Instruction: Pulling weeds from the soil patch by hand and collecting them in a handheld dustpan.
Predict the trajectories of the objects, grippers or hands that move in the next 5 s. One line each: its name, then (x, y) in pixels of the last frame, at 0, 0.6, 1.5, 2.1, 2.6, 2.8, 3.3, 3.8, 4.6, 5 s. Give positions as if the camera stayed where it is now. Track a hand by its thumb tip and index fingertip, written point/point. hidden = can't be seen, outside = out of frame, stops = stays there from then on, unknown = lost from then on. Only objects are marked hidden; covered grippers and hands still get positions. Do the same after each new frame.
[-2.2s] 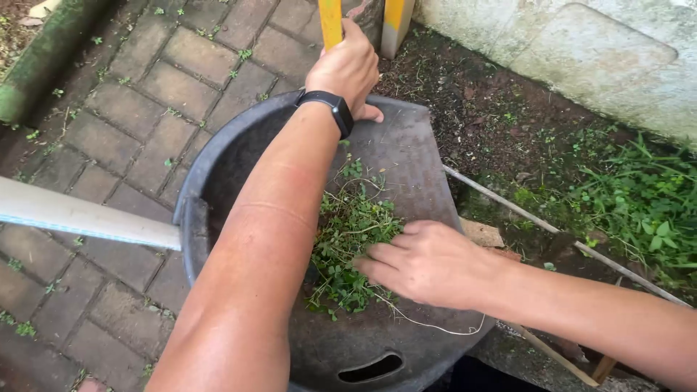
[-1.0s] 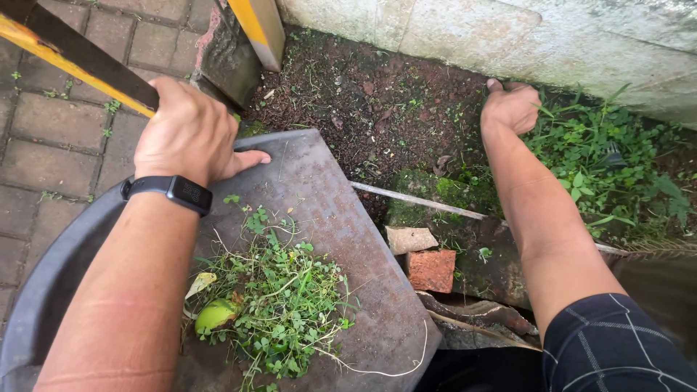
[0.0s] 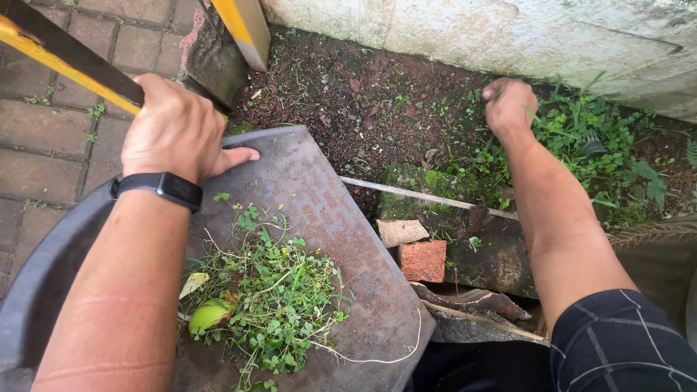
left hand: (252, 160)/(177, 128) (252, 157)/(174, 125) (266, 137)/(206, 91) (250, 147)/(180, 108) (255, 145)/(180, 108) (260, 143)/(186, 101) (267, 137)/(209, 88) (254, 150)/(184, 112) (259, 146)/(184, 107) (263, 145)/(187, 98)
right hand: (499, 93)/(491, 88) (483, 96)/(478, 93) (322, 224)/(272, 238) (477, 99)/(484, 105) (507, 104)/(512, 112) (489, 103)/(490, 103) (297, 246)/(255, 212) (358, 137)/(360, 128) (483, 92)/(483, 87) (406, 45)/(406, 46)

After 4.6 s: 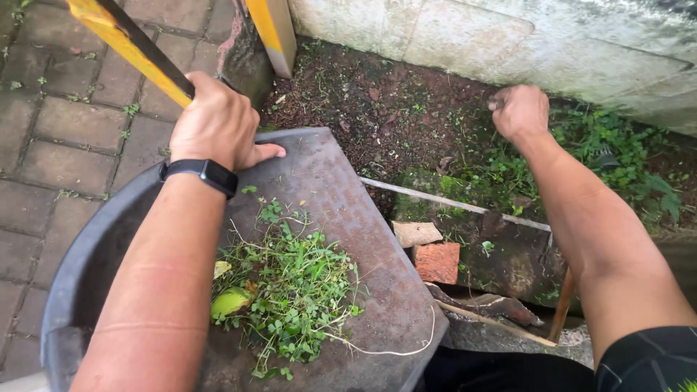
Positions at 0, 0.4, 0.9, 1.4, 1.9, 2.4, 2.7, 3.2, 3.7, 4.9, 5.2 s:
leafy clover weed sprig: hidden (402, 97) (272, 306) (272, 306) (272, 306) (272, 306) (272, 306) (272, 306) hidden hidden hidden
left hand: (278, 155)/(210, 117) (282, 154)/(213, 108) (290, 160)/(212, 117) (291, 158)/(215, 114) (287, 158)/(213, 124) (292, 158)/(218, 112) (293, 157)/(219, 115) (292, 157)/(216, 119) (289, 157)/(217, 119) (278, 162)/(203, 131) (277, 159)/(202, 132)
right hand: (497, 107)/(497, 102) (425, 63)/(425, 64) (322, 362)/(271, 356) (311, 315)/(291, 302) (275, 285)/(265, 269) (349, 206)/(352, 204) (419, 128)/(423, 132) (495, 127)/(524, 114) (523, 131)/(544, 119) (515, 98)/(512, 93) (509, 98)/(509, 88)

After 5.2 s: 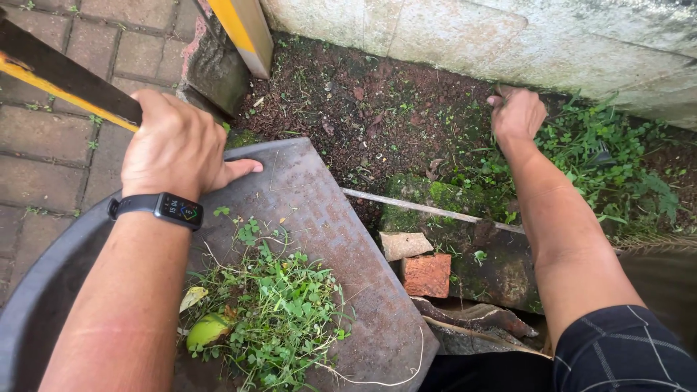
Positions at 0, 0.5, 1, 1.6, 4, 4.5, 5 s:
small weed tuft with soil: hidden hidden (489, 165) (393, 144) hidden hidden hidden
left hand: (254, 171)/(169, 144) (253, 169)/(176, 134) (254, 168)/(181, 130) (254, 172)/(182, 127) unknown
right hand: (498, 101)/(499, 90) (496, 132)/(499, 133) (493, 171)/(501, 162) (401, 156)/(393, 153) (445, 299)/(442, 262) (476, 263)/(496, 258) (456, 290)/(462, 274)

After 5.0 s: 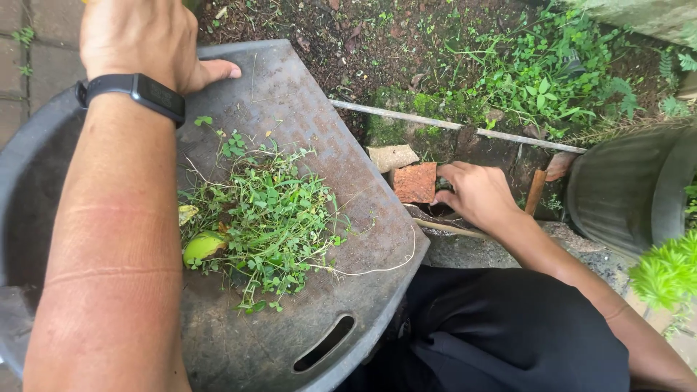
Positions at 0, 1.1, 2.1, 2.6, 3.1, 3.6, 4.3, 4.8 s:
left hand: (229, 74)/(159, 18) (238, 77)/(144, 27) (232, 72)/(139, 29) (231, 74)/(129, 23) (236, 73)/(140, 23) (228, 74)/(134, 22) (219, 69)/(130, 22) (223, 70)/(136, 25)
right hand: (437, 193)/(442, 178) (297, 129)/(311, 125) (425, 23)/(414, 23) (380, 23)/(384, 25) outside/(327, 2) (306, 94)/(313, 92) (425, 84)/(463, 83) (438, 76)/(447, 80)

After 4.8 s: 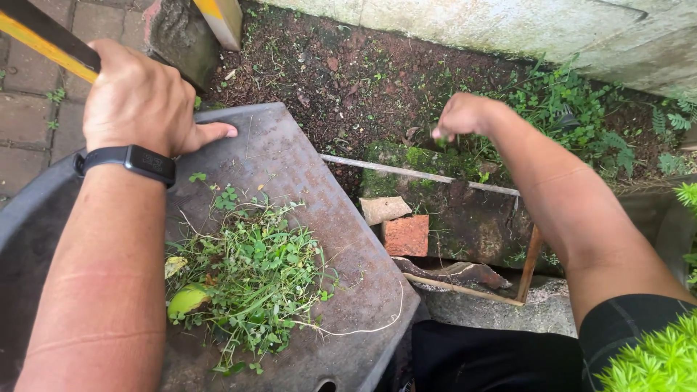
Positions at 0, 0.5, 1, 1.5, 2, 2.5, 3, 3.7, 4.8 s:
small bright green weed: (444, 142) (447, 129) (414, 91) hidden hidden hidden hidden hidden hidden
left hand: (226, 137)/(149, 101) (225, 138)/(150, 102) (241, 136)/(161, 92) (233, 142)/(148, 99) (228, 142)/(149, 104) (250, 137)/(170, 100) (268, 122)/(189, 94) (203, 154)/(114, 91) (236, 138)/(148, 106)
right hand: (435, 134)/(444, 137) (430, 126)/(455, 119) (404, 84)/(407, 75) (263, 297)/(249, 270) (408, 95)/(410, 91) (433, 118)/(431, 115) (464, 96)/(464, 96) (403, 168)/(393, 163) (475, 105)/(485, 90)

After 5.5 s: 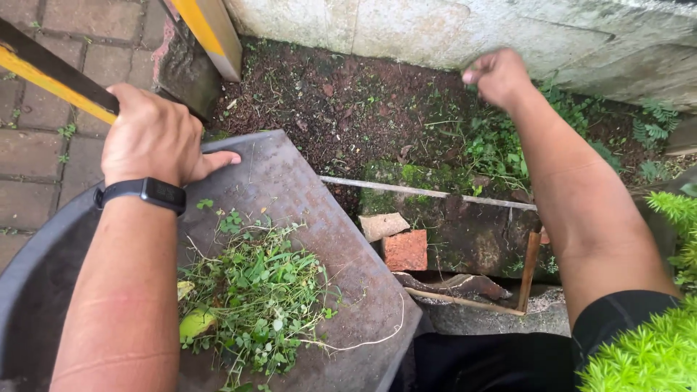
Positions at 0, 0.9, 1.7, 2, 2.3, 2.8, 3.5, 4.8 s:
leafy green weed clump: hidden hidden (435, 96) (373, 62) (243, 288) hidden hidden hidden
left hand: (234, 165)/(155, 139) (232, 168)/(148, 141) (239, 162)/(153, 128) (244, 152)/(162, 119) (237, 162)/(163, 130) (224, 164)/(150, 137) (226, 161)/(153, 130) (230, 163)/(154, 131)
right hand: (465, 81)/(466, 83) (471, 83)/(469, 82) (442, 104)/(450, 97) (368, 78)/(366, 76) (276, 304)/(236, 256) (457, 119)/(463, 117) (473, 138)/(470, 138) (462, 161)/(477, 155)

